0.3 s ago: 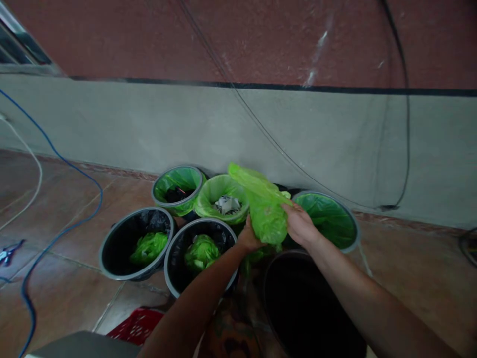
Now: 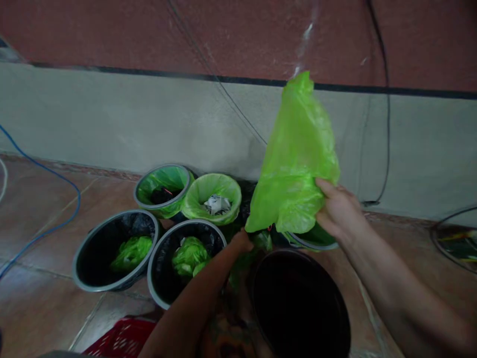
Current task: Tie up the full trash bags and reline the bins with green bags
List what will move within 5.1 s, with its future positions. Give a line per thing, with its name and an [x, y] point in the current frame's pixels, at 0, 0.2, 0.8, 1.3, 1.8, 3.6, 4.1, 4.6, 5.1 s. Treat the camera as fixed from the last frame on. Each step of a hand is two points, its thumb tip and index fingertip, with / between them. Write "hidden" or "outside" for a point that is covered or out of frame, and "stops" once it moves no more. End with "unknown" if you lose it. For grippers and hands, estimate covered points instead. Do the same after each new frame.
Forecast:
green plastic bag: [297, 164] [321, 171] [320, 256] [333, 341] [340, 355] [295, 298] [296, 317] [294, 309] [333, 344]
left hand: [260, 251]/[254, 232] [275, 232]/[270, 211] [202, 242]/[201, 229] [251, 257]/[262, 241] outside/[330, 320] [322, 347]/[310, 321] outside/[315, 346] outside/[316, 352] [303, 290]/[298, 276]
right hand: [310, 180]/[308, 179] [326, 189]/[320, 188] [410, 254]/[411, 254] outside/[348, 285] [361, 350]/[351, 354] unknown

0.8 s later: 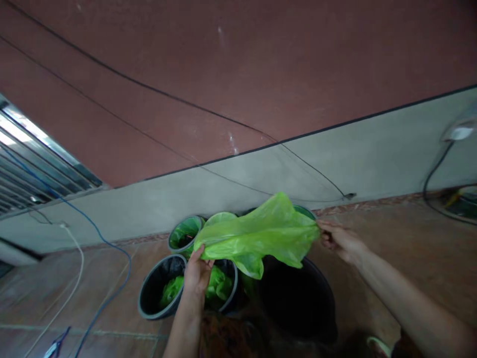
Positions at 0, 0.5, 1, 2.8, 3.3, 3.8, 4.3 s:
green plastic bag: [257, 236] [259, 264] [261, 268] [287, 283] [286, 295] [288, 294] [296, 294]
left hand: [205, 247]/[204, 241] [216, 238]/[220, 232] [273, 277]/[259, 260] [312, 313]/[308, 303] [319, 326]/[316, 322] [325, 331]/[319, 327] [281, 270]/[281, 265]
right hand: [315, 223]/[318, 223] [285, 303]/[281, 249] [290, 278]/[287, 282] unknown

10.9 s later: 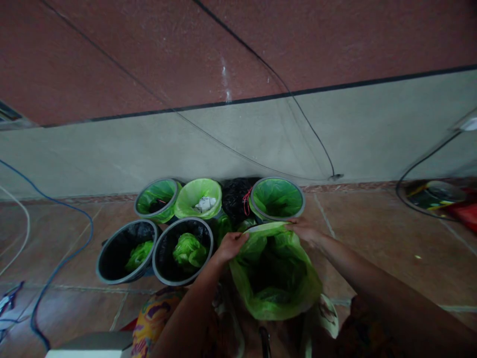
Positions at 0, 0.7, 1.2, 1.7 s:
left hand: [249, 235]/[245, 248] [236, 230]/[239, 239] [234, 233]/[237, 238] [239, 231]/[239, 236]

